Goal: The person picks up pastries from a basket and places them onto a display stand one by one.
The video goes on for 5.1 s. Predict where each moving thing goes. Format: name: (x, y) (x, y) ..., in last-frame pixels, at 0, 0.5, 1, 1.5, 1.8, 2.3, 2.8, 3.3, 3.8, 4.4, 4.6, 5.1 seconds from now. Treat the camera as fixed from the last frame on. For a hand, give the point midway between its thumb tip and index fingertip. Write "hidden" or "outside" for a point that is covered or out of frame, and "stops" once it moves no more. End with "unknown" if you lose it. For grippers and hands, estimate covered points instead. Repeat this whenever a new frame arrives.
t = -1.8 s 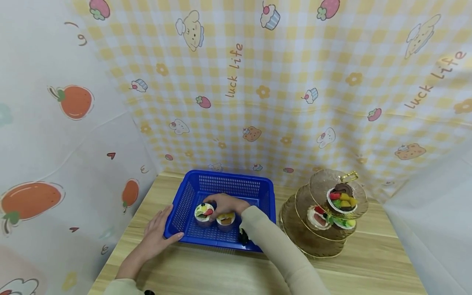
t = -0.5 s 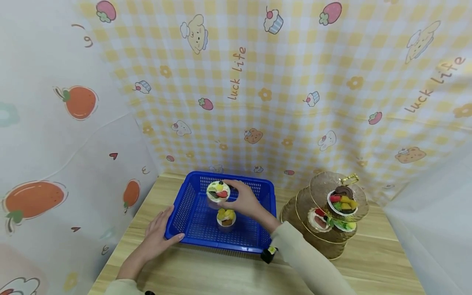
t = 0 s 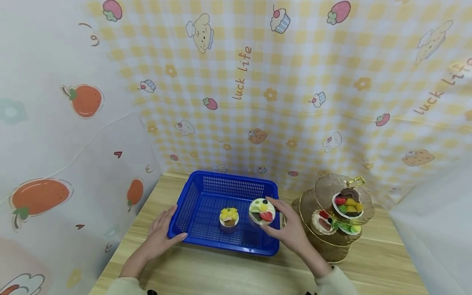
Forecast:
cupcake with mixed fruit topping: (261, 212) (291, 241) (302, 251) (309, 246) (310, 243) (309, 240) (312, 239) stops
right hand: (260, 213) (293, 243) (304, 253) (312, 251) (313, 250) (312, 246) (313, 245) (313, 243) (312, 243) (316, 248) (318, 252) (296, 247)

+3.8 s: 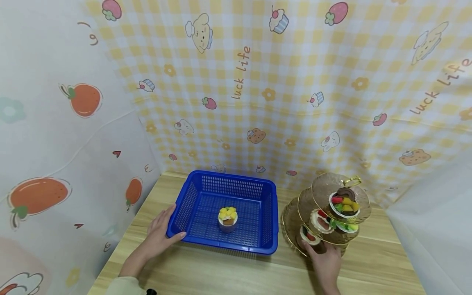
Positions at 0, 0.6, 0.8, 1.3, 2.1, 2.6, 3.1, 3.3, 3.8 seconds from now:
right hand: (310, 242) (314, 246) (317, 251) (295, 246) (246, 214) (229, 210) (226, 217) stops

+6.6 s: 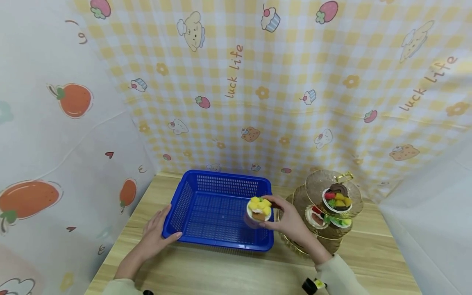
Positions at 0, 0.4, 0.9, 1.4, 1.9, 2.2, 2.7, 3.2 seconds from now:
cupcake with yellow mango topping: (258, 211) (286, 239) (330, 265) (340, 253) (334, 245) (333, 244) (331, 240) (330, 236)
right hand: (258, 212) (286, 242) (331, 268) (342, 256) (336, 247) (336, 246) (334, 243) (331, 241)

